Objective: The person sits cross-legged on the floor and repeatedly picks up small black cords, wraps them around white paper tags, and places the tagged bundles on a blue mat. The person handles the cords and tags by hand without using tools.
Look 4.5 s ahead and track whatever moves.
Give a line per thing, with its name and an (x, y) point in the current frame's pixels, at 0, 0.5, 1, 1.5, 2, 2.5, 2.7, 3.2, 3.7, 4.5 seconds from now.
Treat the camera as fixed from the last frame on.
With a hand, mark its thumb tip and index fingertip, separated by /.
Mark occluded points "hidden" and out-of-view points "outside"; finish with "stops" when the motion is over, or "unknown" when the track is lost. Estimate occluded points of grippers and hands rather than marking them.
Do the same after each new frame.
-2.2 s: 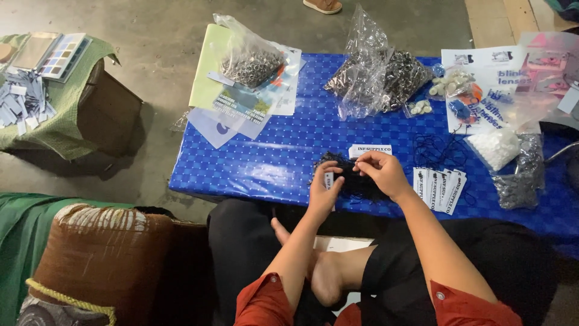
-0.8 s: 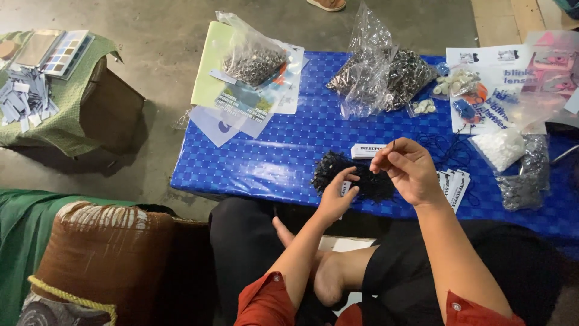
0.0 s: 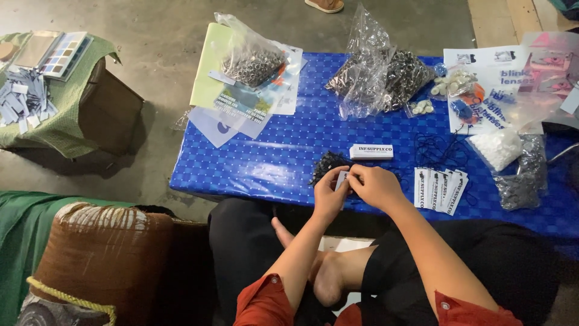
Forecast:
white printed paper tag: (341, 182) (345, 183) (349, 190) (359, 191) (376, 182) (386, 179) (388, 180) (386, 182) (448, 150) (433, 188)
thin black cord: (348, 174) (349, 175) (347, 175) (348, 171) (350, 166) (352, 163) (350, 163) (350, 163) (466, 133) (436, 156)
left hand: (347, 181)/(348, 168) (344, 180)/(348, 166) (347, 179)/(347, 176) (345, 174)/(346, 177) (323, 166)/(327, 167) (315, 165)/(317, 166) (309, 164)/(313, 166) (311, 164)/(313, 166) (305, 165)/(311, 163) (303, 166)/(309, 164)
right hand: (349, 177)/(352, 185) (352, 176)/(355, 177) (350, 175)/(351, 175) (354, 169)/(354, 164) (371, 160)/(373, 153) (383, 159)/(383, 148) (383, 165)/(382, 151) (382, 160)/(382, 153) (467, 132)/(471, 125) (438, 174)/(436, 169)

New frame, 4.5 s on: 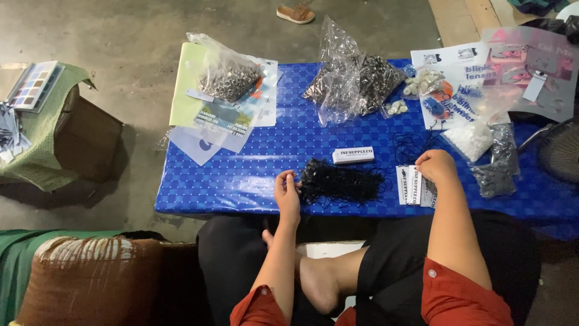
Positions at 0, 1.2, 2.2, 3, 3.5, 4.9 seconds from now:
white printed paper tag: (354, 154) (351, 152) (315, 187) (315, 181) (305, 178) (314, 194)
thin black cord: hidden hidden hidden (336, 168) (342, 163) (330, 179)
left hand: (287, 176)/(292, 174) (324, 191)/(327, 182) (308, 183)/(307, 168) (331, 184)/(334, 181) (318, 178)/(321, 178) (318, 193)/(317, 182)
right hand: (418, 171)/(415, 166) (367, 154)/(364, 144) (341, 179)/(342, 178) (340, 168)/(341, 167) (367, 141)/(371, 139) (338, 178)/(332, 177)

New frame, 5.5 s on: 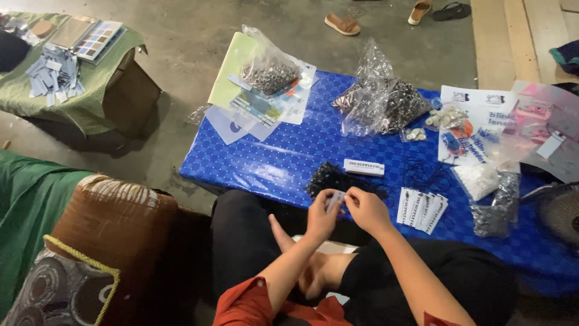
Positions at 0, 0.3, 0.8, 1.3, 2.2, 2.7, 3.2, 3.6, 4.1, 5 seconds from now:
white printed paper tag: (334, 201) (345, 200) (341, 199) (335, 197) (331, 197) (334, 199) (337, 210) (338, 208) (343, 212) (449, 183)
thin black cord: (345, 196) (352, 193) (346, 192) (345, 190) (355, 183) (359, 182) (342, 195) (342, 197) (345, 196) (466, 176)
left hand: (339, 202)/(336, 192) (349, 205)/(351, 190) (343, 203)/(344, 188) (335, 200)/(339, 191) (334, 198)/(336, 196) (336, 199)/(340, 198) (338, 199)/(342, 193) (341, 203)/(343, 191) (333, 201)/(338, 188) (330, 197)/(339, 195)
right hand: (346, 198)/(346, 204) (357, 195)/(356, 202) (349, 193)/(346, 194) (351, 187)/(349, 184) (391, 167)/(392, 167) (379, 171)/(381, 165) (344, 196)/(342, 199) (341, 199)/(341, 201) (345, 198)/(344, 198) (464, 175)/(464, 175)

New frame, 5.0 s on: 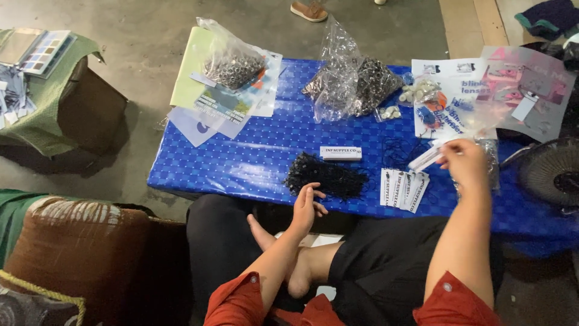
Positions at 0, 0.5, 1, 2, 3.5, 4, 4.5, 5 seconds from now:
white printed paper tag: (428, 158) (407, 188) hidden hidden hidden hidden hidden hidden
thin black cord: (443, 148) (412, 163) hidden hidden hidden hidden hidden hidden
left hand: (310, 188)/(320, 185) (309, 189)/(318, 186) (303, 183)/(304, 172) (324, 177)/(321, 173) (313, 167)/(312, 166) (321, 175)/(322, 167) (300, 164)/(299, 163) (320, 173)/(322, 160)
right hand: (442, 147)/(441, 147) (415, 173)/(413, 170) (368, 159)/(364, 156) (328, 173)/(328, 172) (331, 170)/(332, 170) (323, 179)/(313, 167) (348, 165)/(345, 163) (335, 166)/(329, 164)

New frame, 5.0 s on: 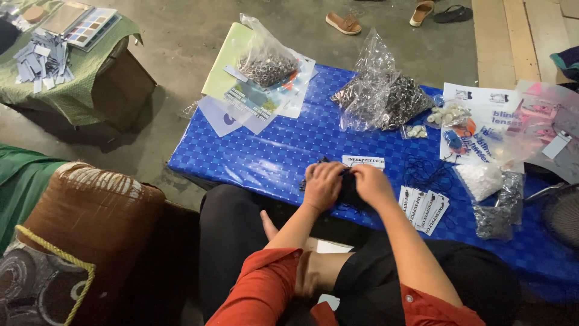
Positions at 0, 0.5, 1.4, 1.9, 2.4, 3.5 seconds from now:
white printed paper tag: (363, 161) (363, 161) (376, 145) (348, 169) (347, 171) hidden
left hand: (341, 177)/(345, 165) (340, 176)/(343, 171) (335, 169)/(333, 168) (330, 167)/(327, 167) (330, 168)/(326, 169) (339, 177)/(342, 173)
right hand: (356, 173)/(350, 171) (355, 166)/(357, 158) (381, 159)/(386, 153) (352, 180)/(350, 165) (351, 180)/(346, 166) (345, 175)/(345, 178)

